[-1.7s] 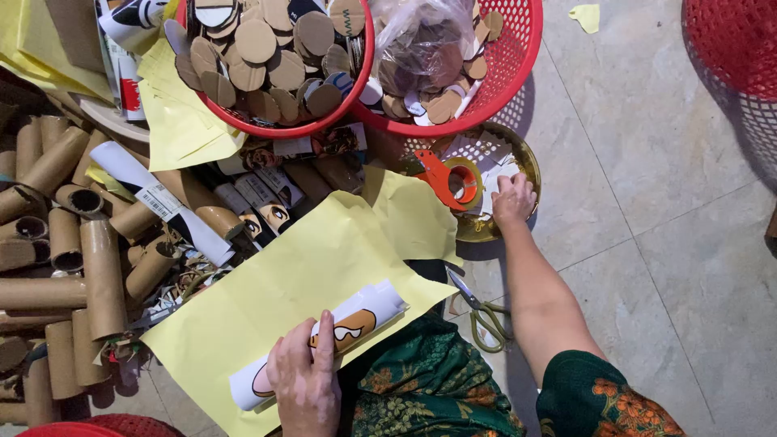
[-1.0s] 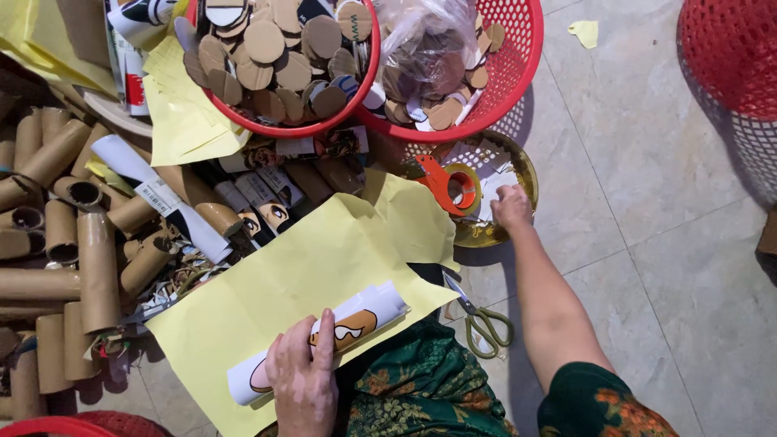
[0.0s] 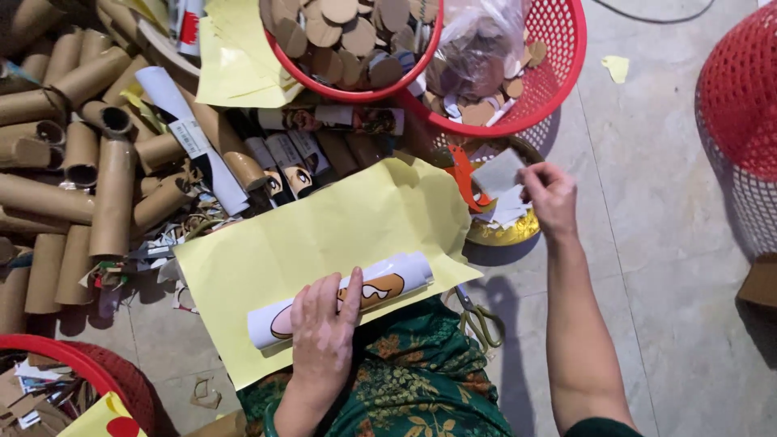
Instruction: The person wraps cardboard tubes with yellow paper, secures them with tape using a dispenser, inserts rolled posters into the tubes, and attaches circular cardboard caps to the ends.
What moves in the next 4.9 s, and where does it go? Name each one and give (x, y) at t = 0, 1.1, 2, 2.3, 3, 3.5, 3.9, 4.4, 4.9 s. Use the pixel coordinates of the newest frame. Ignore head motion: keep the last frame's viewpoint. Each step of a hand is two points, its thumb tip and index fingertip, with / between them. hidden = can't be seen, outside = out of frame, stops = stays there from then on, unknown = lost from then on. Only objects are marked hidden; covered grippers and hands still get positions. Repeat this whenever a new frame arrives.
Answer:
rolled white cartoon poster: (340, 300) (316, 303) hidden hidden hidden hidden hidden hidden hidden
large yellow wrapping sheet: (322, 257) (322, 257) (326, 259) (323, 259) (224, 198) (259, 232) (221, 240) (203, 247) (208, 244)
small white paper slip: (499, 174) (323, 261) hidden hidden hidden hidden hidden hidden hidden
cardboard tube with barcode label: hidden hidden hidden hidden (334, 264) (334, 264) (334, 264) (334, 264) (350, 218)
left hand: (346, 311)/(354, 269) (326, 314)/(327, 269) (311, 287)/(299, 252) (324, 290)/(301, 248) (232, 192)/(232, 187) (216, 213)/(235, 216) (211, 219)/(226, 225) (196, 229)/(212, 229) (225, 230)/(221, 233)
right hand: (523, 171)/(522, 176) (332, 251)/(339, 243) (354, 281)/(324, 243) (355, 279)/(328, 246) (297, 219)/(295, 210) (294, 246)/(280, 224) (287, 245)/(275, 216) (288, 254)/(270, 237) (335, 258)/(320, 239)

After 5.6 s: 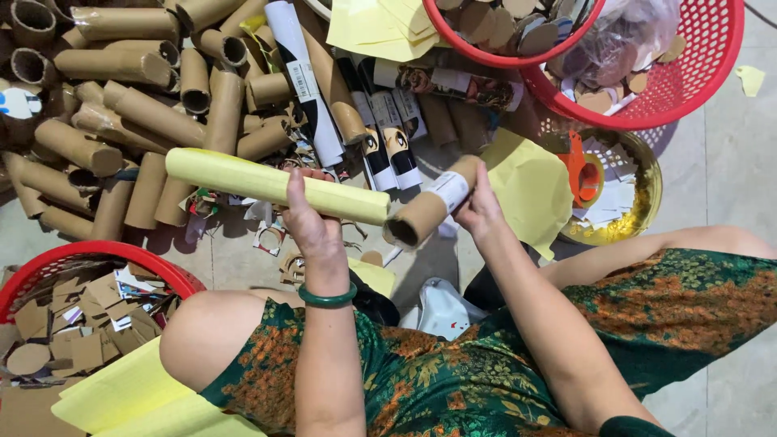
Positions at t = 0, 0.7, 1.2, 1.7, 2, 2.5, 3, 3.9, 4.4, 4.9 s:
large yellow wrapping sheet: (279, 186) (308, 185) (422, 189) (432, 194) (438, 195) (428, 201) (429, 201) (427, 199) (425, 190) (427, 187)
cardboard tube with barcode label: (437, 202) (415, 200) (419, 206) (431, 207) (431, 205) (419, 219) (423, 219) (415, 213) (415, 199) (421, 201)
orange tape dispenser: (583, 174) (583, 174) (583, 174) (583, 174) (583, 174) (581, 169) (585, 175) (497, 176) (490, 171) (503, 157)
torn yellow paper scrap: (527, 188) (527, 188) (527, 188) (527, 188) (527, 188) (527, 188) (438, 161) (370, 133) stops
left hand: (295, 171)/(293, 169) (394, 188)/(378, 171) (433, 205)/(412, 171) (419, 201)/(424, 175) (427, 203)/(417, 168) (407, 202)/(416, 185) (407, 203)/(416, 186) (423, 197)/(427, 182) (415, 181)/(409, 163) outside
right hand: (483, 161)/(458, 164) (448, 185)/(420, 191) (434, 177)/(433, 165) (437, 196)/(441, 184) (431, 202)/(438, 187) (558, 183)/(578, 181) (516, 154)/(514, 152) (501, 194)/(488, 189) (492, 194)/(485, 176) (496, 185)/(490, 170)

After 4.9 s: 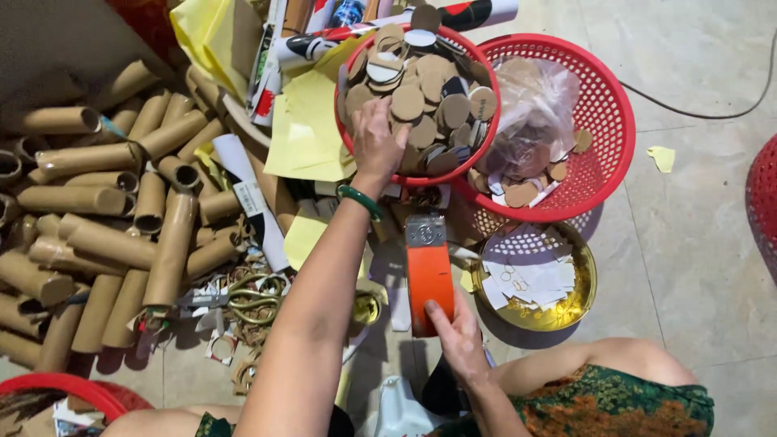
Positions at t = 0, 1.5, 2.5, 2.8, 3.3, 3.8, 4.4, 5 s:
cardboard tube with barcode label: (361, 323) (345, 319) (339, 315) (339, 315) (341, 307) (339, 318) (341, 311) (334, 321)
orange tape dispenser: (429, 279) (426, 300) (386, 355) (436, 340) (382, 331) (396, 337) (406, 319) (455, 333)
torn yellow paper scrap: (318, 243) (318, 243) (318, 243) (318, 243) (318, 243) (318, 243) (318, 243) (387, 340)
round cardboard cap: hidden (346, 305) (325, 311) (325, 311) (325, 311) (336, 312) (341, 300) (343, 300)
left hand: (407, 127)/(390, 98) (357, 317)/(336, 285) (327, 299)/(336, 296) (292, 276)/(297, 276) (327, 277)/(330, 277) (360, 302)/(338, 279) (364, 296)/(338, 275) (354, 317)/(344, 275)
right hand: (430, 302)/(425, 282) (431, 321)/(431, 305) (416, 377)/(410, 332) (451, 361)/(450, 325) (393, 346)/(397, 310) (401, 350)/(407, 314) (384, 345)/(388, 308) (466, 342)/(453, 309)

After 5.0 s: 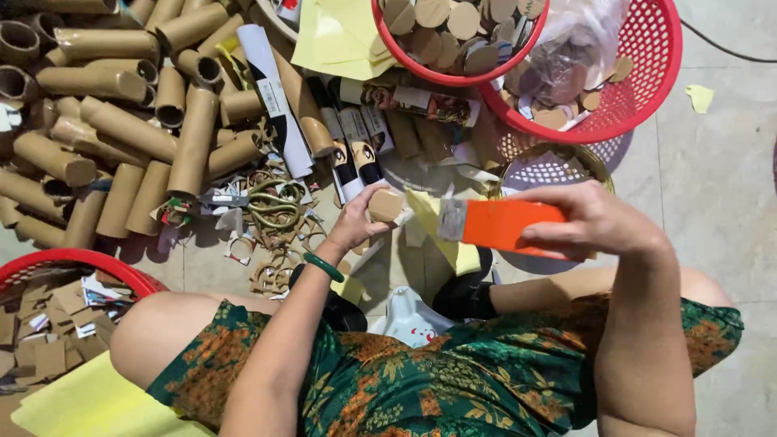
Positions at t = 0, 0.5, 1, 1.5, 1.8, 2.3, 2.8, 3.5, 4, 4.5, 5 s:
cardboard tube with barcode label: (374, 227) (373, 227) (372, 227) (372, 227) (372, 227) (380, 226) (372, 209) (399, 221) (373, 206) stops
orange tape dispenser: (510, 227) (533, 204) (485, 211) (448, 211) (476, 222) (429, 226) (432, 196) (449, 210) stops
torn yellow paper scrap: (439, 231) (410, 202) (307, 181) (301, 210) stops
round cardboard cap: (386, 205) (382, 206) (378, 206) (378, 206) (378, 206) (382, 213) (335, 185) (342, 171) (309, 156) (320, 157) (322, 162)
left hand: (393, 227)/(386, 186) (447, 218)/(451, 156) (350, 151)/(343, 135) (366, 182)/(370, 185) (332, 193)/(334, 195) (398, 208)/(378, 188) (348, 178)/(340, 175) (382, 184)/(380, 183) (340, 172)/(355, 169) (348, 184)/(368, 179) (356, 184)/(324, 175)
right hand: (522, 234)/(508, 206) (569, 211)/(547, 178) (510, 224)/(496, 190) (477, 228)/(458, 190) (485, 235)/(483, 209) (434, 240)/(430, 211) (426, 221)/(421, 191) (404, 248)/(397, 222) (416, 247)/(405, 225) (408, 232)/(408, 226) (410, 235)/(404, 232)

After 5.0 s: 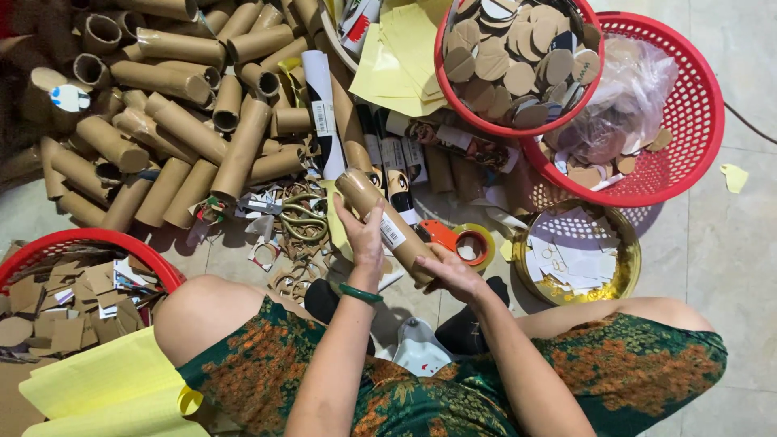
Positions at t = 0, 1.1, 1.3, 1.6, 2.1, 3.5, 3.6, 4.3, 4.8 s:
cardboard tube with barcode label: (388, 228) (411, 181) (128, 322) hidden hidden hidden hidden hidden hidden
round cardboard cap: (348, 178) (386, 129) hidden hidden hidden hidden hidden hidden hidden
rolled black and white poster: (323, 117) (323, 117) (323, 117) (323, 117) (301, 93) (337, 190) (341, 194) (380, 196) (391, 203)
long plain cardboard tube: (350, 119) (350, 119) (350, 119) (350, 119) (350, 119) (371, 188) (370, 190) (333, 202) (333, 202)
white barcode shipping label: (323, 118) (323, 118) (323, 118) (323, 118) (295, 90) (326, 169) (332, 173) (366, 175) (370, 194)
left hand: (377, 202)/(348, 190) (347, 221)/(353, 218) (357, 224)/(362, 220) (352, 226)/(354, 222) (354, 170)/(347, 170) (364, 241)/(338, 224) (363, 238)/(344, 225) (380, 253)/(376, 228) (394, 258)/(387, 228)
right hand: (421, 257)/(415, 254) (437, 220)/(435, 217) (403, 269)/(373, 241) (442, 207)/(436, 198) (440, 206)/(433, 202) (390, 257)/(392, 248) (388, 258)/(390, 248) (393, 220)/(400, 206) (398, 239)/(396, 231)

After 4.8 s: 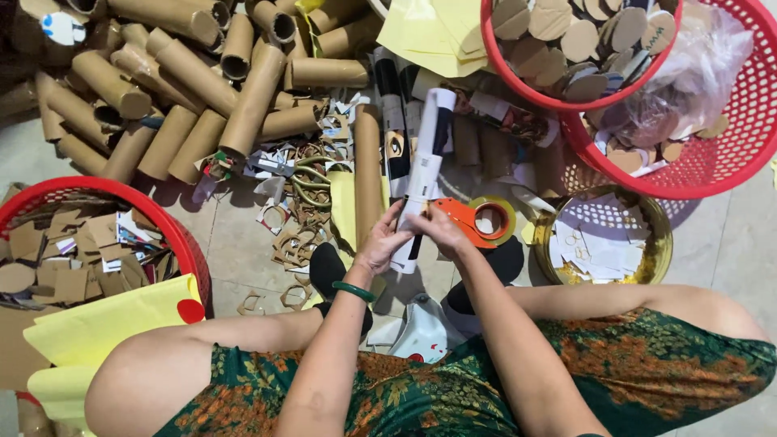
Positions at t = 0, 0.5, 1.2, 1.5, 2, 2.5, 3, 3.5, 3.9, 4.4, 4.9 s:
rolled black and white poster: (421, 180) (374, 166) (331, 173) stops
white barcode shipping label: (422, 177) (421, 190) (377, 194) (382, 194) (381, 193) (405, 198) (407, 196) (401, 201) (366, 191) (382, 198) (378, 195)
white label backing paper: hidden hidden hidden hidden hidden hidden hidden (429, 184) (505, 152) hidden hidden
left hand: (408, 233)/(401, 200) (386, 223)/(361, 194) (374, 184)/(379, 176) (381, 184)/(386, 178) (381, 185)/(388, 179) (416, 205)/(414, 195) (412, 205)/(412, 200) (402, 199)/(405, 199) (343, 197)/(347, 199) (414, 229)/(408, 217) (390, 223)/(362, 199)
right hand: (412, 213)/(411, 204) (431, 184)/(429, 183) (423, 197)/(418, 199) (418, 204)/(417, 205) (418, 205)/(418, 206) (424, 197)/(423, 201) (421, 199)/(425, 199) (424, 199)/(428, 197) (520, 169)/(519, 171) (422, 176)/(408, 182) (406, 181)/(401, 187)

